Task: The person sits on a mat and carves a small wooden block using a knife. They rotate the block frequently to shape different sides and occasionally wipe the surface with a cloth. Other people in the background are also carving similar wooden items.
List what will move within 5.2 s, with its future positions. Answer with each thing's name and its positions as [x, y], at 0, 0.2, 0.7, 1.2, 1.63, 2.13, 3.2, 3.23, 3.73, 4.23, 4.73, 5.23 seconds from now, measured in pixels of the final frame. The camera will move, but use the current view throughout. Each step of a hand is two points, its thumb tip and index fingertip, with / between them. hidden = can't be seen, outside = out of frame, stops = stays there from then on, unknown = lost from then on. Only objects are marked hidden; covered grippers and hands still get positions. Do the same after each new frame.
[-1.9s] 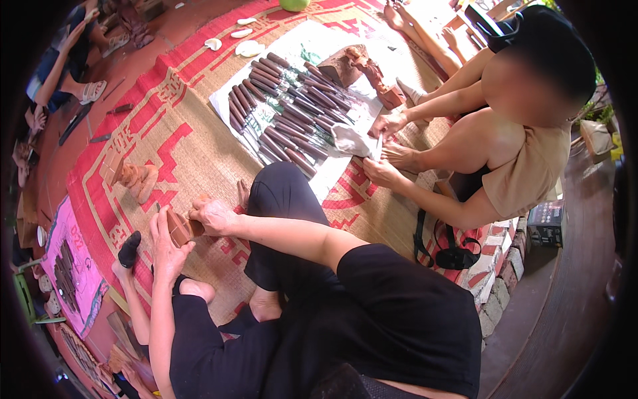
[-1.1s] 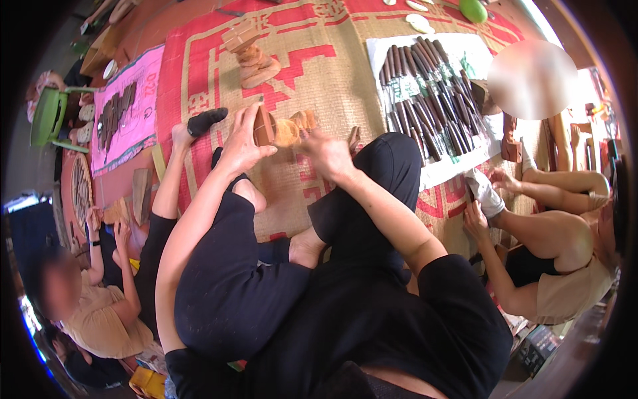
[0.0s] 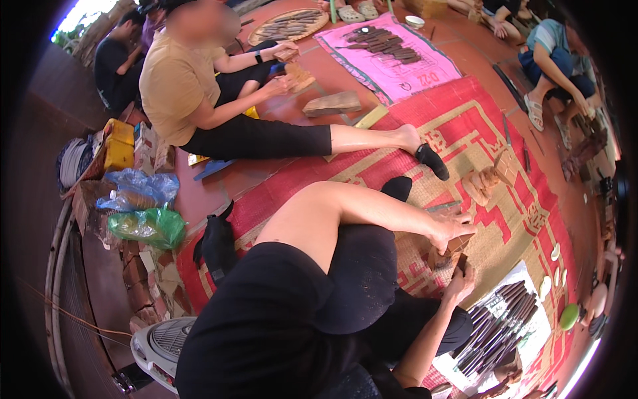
small piece of brown sandpaper: [463, 262] hidden hidden hidden hidden hidden hidden hidden [441, 256] [440, 246] stops
left hand: [440, 253]/[475, 232] [440, 254]/[475, 235] [440, 256]/[476, 237] [440, 256]/[476, 235] [440, 256]/[476, 234] [441, 256]/[477, 235] [440, 257]/[475, 238] [440, 257]/[476, 239] [435, 249]/[473, 231] [432, 241]/[472, 228] [434, 244]/[472, 224] [435, 246]/[473, 228]
right hand: [456, 267]/[464, 257] [452, 261]/[456, 253] [452, 261]/[455, 254] [451, 261]/[454, 253] [452, 258]/[454, 253] [446, 263]/[449, 257] [449, 271]/[453, 261] [452, 271]/[457, 263] [447, 258]/[453, 253] [444, 253]/[449, 247] [442, 253]/[446, 248] [438, 252]/[447, 247]

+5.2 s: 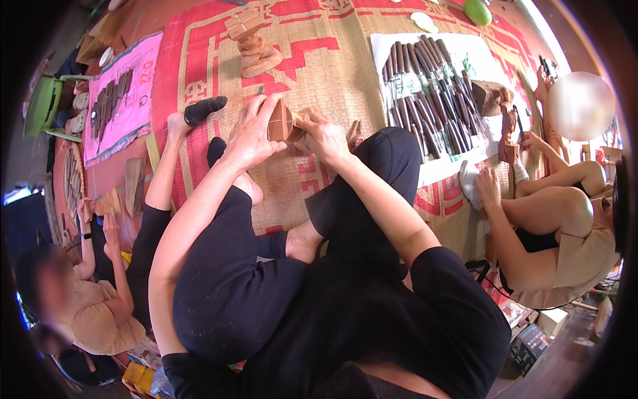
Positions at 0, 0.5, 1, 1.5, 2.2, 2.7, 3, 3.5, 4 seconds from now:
right hand: [297, 138]/[298, 125] [303, 139]/[300, 129] [302, 146]/[302, 135] [313, 151]/[303, 141] [300, 133]/[296, 122] [294, 139]/[290, 122] [289, 135]/[286, 119] [293, 133]/[287, 120] [296, 137]/[292, 122]

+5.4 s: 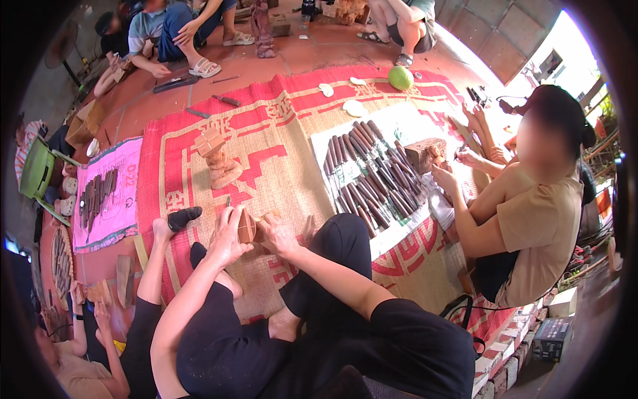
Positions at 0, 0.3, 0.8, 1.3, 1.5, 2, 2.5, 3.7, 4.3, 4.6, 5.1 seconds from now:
small piece of brown sandpaper: [259, 234] hidden hidden hidden hidden [270, 222] [266, 216] hidden hidden hidden hidden

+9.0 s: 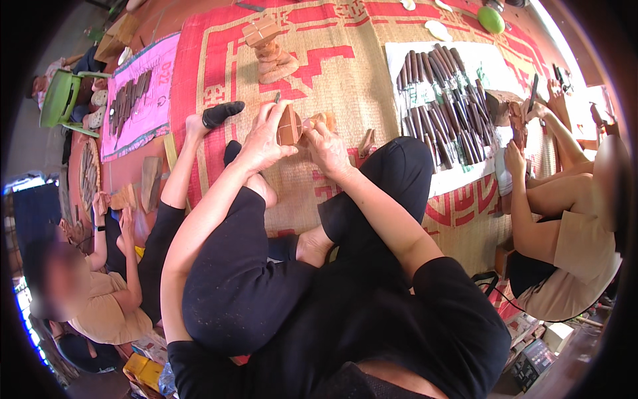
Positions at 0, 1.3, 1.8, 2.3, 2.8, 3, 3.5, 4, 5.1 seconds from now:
small piece of brown sandpaper: [304, 139] [306, 138] [305, 142] [336, 119] [327, 123] [322, 125] [315, 124] [307, 120] [300, 136]
left hand: [294, 151]/[288, 101] [291, 149]/[281, 99] [285, 149]/[273, 101] [275, 151]/[264, 102] [274, 157]/[266, 107] [274, 159]/[271, 108] [278, 154]/[281, 106] [283, 154]/[291, 107] [283, 153]/[277, 102]
right hand: [308, 140]/[307, 131] [311, 154]/[303, 141] [317, 160]/[304, 147] [337, 126]/[335, 124] [330, 133]/[326, 126] [325, 136]/[322, 128] [319, 135]/[317, 131] [305, 127]/[307, 121] [299, 140]/[305, 138]

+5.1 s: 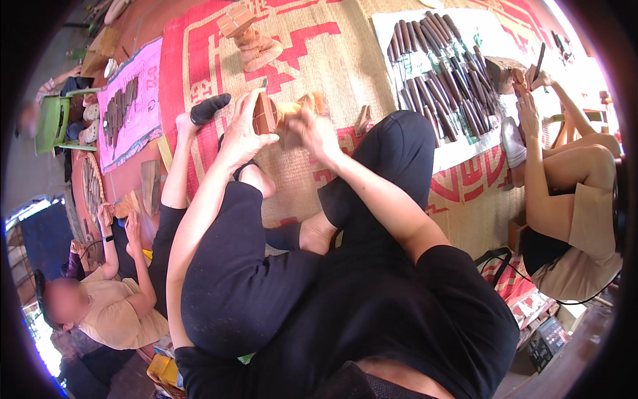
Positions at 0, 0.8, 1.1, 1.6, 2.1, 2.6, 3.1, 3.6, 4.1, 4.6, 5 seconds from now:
carved wooden figurine with square base: [282, 113] [283, 112] [285, 113] [287, 112] [280, 112] [280, 113] [285, 110] [289, 108] [288, 114] [280, 121] [285, 126]
small piece of brown sandpaper: [293, 121] [296, 127] [292, 131] [294, 132] [297, 110] [295, 108] [291, 122] [302, 132] [312, 106] [302, 111] [297, 106]
left hand: [275, 140]/[262, 89] [277, 137]/[261, 88] [280, 137]/[260, 89] [282, 134]/[258, 90] [283, 135]/[259, 90] [285, 135]/[260, 90] [287, 134]/[261, 89] [295, 133]/[265, 88] [285, 135]/[263, 88] [268, 143]/[267, 94] [270, 135]/[287, 102]
right hand: [292, 125]/[299, 122] [292, 128]/[296, 125] [286, 136]/[291, 132] [286, 138]/[288, 131] [294, 114]/[295, 116] [294, 114]/[293, 113] [288, 126]/[288, 127] [294, 132]/[291, 131] [311, 103]/[309, 103] [302, 113]/[303, 112] [293, 110]/[291, 103]

